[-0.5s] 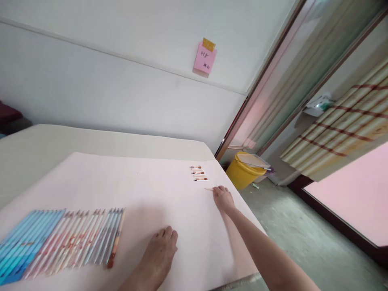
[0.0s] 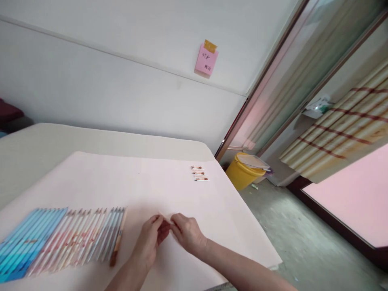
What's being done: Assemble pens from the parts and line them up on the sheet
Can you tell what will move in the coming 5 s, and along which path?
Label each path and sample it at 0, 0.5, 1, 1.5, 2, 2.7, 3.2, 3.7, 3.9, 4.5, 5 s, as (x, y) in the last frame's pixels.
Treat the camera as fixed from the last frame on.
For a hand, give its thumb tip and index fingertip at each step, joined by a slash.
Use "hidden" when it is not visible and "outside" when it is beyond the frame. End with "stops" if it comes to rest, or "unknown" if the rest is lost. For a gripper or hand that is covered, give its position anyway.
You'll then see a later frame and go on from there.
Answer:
cream pen barrel: (168, 221) (166, 213) (157, 217) (137, 202) (143, 201) (155, 211) (152, 210) (154, 211) (153, 211) stops
thin pen refill: hidden (202, 181) (201, 188) (158, 211) (160, 214) (164, 219) (163, 218) hidden hidden hidden hidden
left hand: (168, 215)/(169, 217) (161, 211)/(161, 211) (157, 211)/(156, 213) (141, 201)/(138, 202) (149, 201)/(147, 202) (158, 208)/(157, 210) (159, 208)/(159, 212) (158, 209)/(157, 212) stops
right hand: (176, 222)/(173, 221) (208, 182)/(207, 177) (207, 191)/(205, 191) (169, 218)/(166, 220) (170, 220)/(167, 223) (170, 222)/(166, 223) (170, 220)/(167, 223) (172, 212)/(171, 214) (193, 192)/(190, 192) (200, 179)/(199, 180) (196, 178)/(195, 178)

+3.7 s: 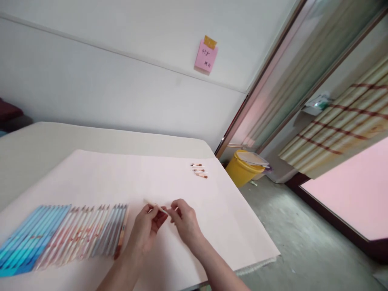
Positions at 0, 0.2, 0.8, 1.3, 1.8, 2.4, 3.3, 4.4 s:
cream pen barrel: (156, 207) (155, 206) (155, 203) (156, 205) (156, 204) (154, 204) (154, 218) (157, 213)
pen upper half with brown top: (202, 175) (202, 175) (199, 175) (195, 175) (193, 174) (188, 177) (177, 212) (180, 211)
left hand: (160, 205)/(158, 207) (158, 206)/(156, 206) (158, 204)/(158, 204) (159, 204)/(158, 205) (158, 203)/(157, 205) (156, 202)/(153, 204) (162, 210)/(161, 213) (168, 213)/(166, 214)
right hand: (173, 207)/(172, 209) (193, 189)/(191, 188) (200, 176)/(199, 177) (197, 175)/(196, 175) (195, 174)/(194, 173) (186, 179)/(187, 181) (171, 217)/(171, 215) (170, 216)/(175, 214)

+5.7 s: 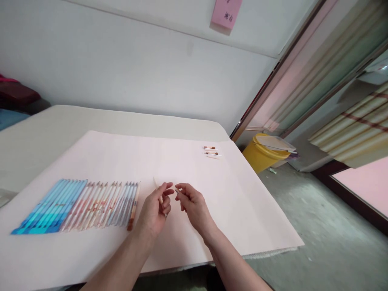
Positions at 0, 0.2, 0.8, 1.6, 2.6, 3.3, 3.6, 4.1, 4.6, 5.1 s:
cream pen barrel: (159, 192) (154, 191) (154, 190) (166, 193) (168, 190) stops
pen upper half with brown top: (179, 192) (174, 199) (169, 208) (178, 209) (180, 208) (180, 207) (177, 197) (175, 199) (178, 205) (178, 204)
left hand: (166, 184)/(171, 184) (154, 179)/(161, 183) (151, 179)/(157, 183) (165, 185)/(175, 191) (169, 183)/(171, 185) (169, 184)/(173, 187) (170, 183)/(174, 186) (169, 184)/(172, 186) (170, 184)/(172, 186) (172, 186)/(176, 186)
right hand: (179, 194)/(175, 189) (174, 201)/(170, 197) (168, 206)/(165, 204) (174, 201)/(174, 201) (178, 191)/(171, 200) (178, 191)/(172, 202) (177, 192)/(174, 202) stops

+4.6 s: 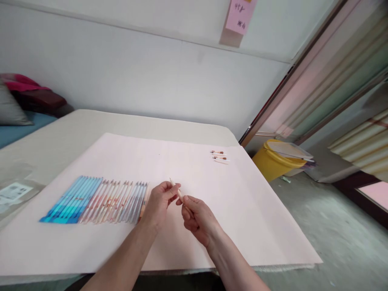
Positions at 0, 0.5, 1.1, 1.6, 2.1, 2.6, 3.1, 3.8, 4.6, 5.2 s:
cream pen barrel: (178, 191) (178, 191) (179, 191) (179, 191) (177, 190) (165, 186) (168, 184) (172, 193) (151, 197) (149, 197)
pen upper half with brown top: (186, 206) (186, 206) (187, 207) (187, 207) (185, 207) (175, 201) (175, 206) (179, 216) (145, 218) (143, 218)
left hand: (179, 186)/(181, 188) (181, 187)/(185, 188) (181, 186)/(183, 189) (182, 188)/(182, 192) (178, 186)/(181, 190) (165, 179)/(166, 182) (168, 179)/(170, 184) (171, 185)/(171, 184) (195, 219)/(197, 220) (195, 218)/(200, 219)
right hand: (185, 195)/(181, 203) (185, 194)/(183, 204) (185, 193)/(186, 207) (185, 192)/(186, 207) (188, 190)/(180, 200) (180, 213)/(179, 209) (178, 219)/(178, 218) (180, 212)/(178, 205) (149, 211)/(147, 204) (155, 221)/(145, 216)

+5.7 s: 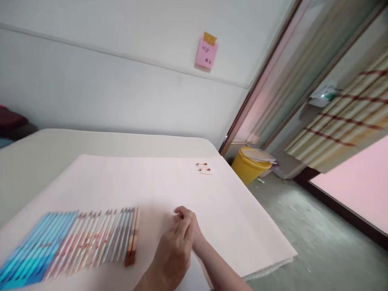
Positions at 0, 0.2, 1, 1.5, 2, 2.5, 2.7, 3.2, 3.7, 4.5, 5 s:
cream pen barrel: (206, 174) (206, 174) (207, 173) (169, 213) (174, 217) (174, 218) (175, 219) (173, 216) (167, 215) (176, 230) (176, 234)
thin pen refill: hidden hidden hidden (211, 167) (208, 168) (205, 170) (198, 167) (194, 169) (187, 206) (192, 210) (188, 215)

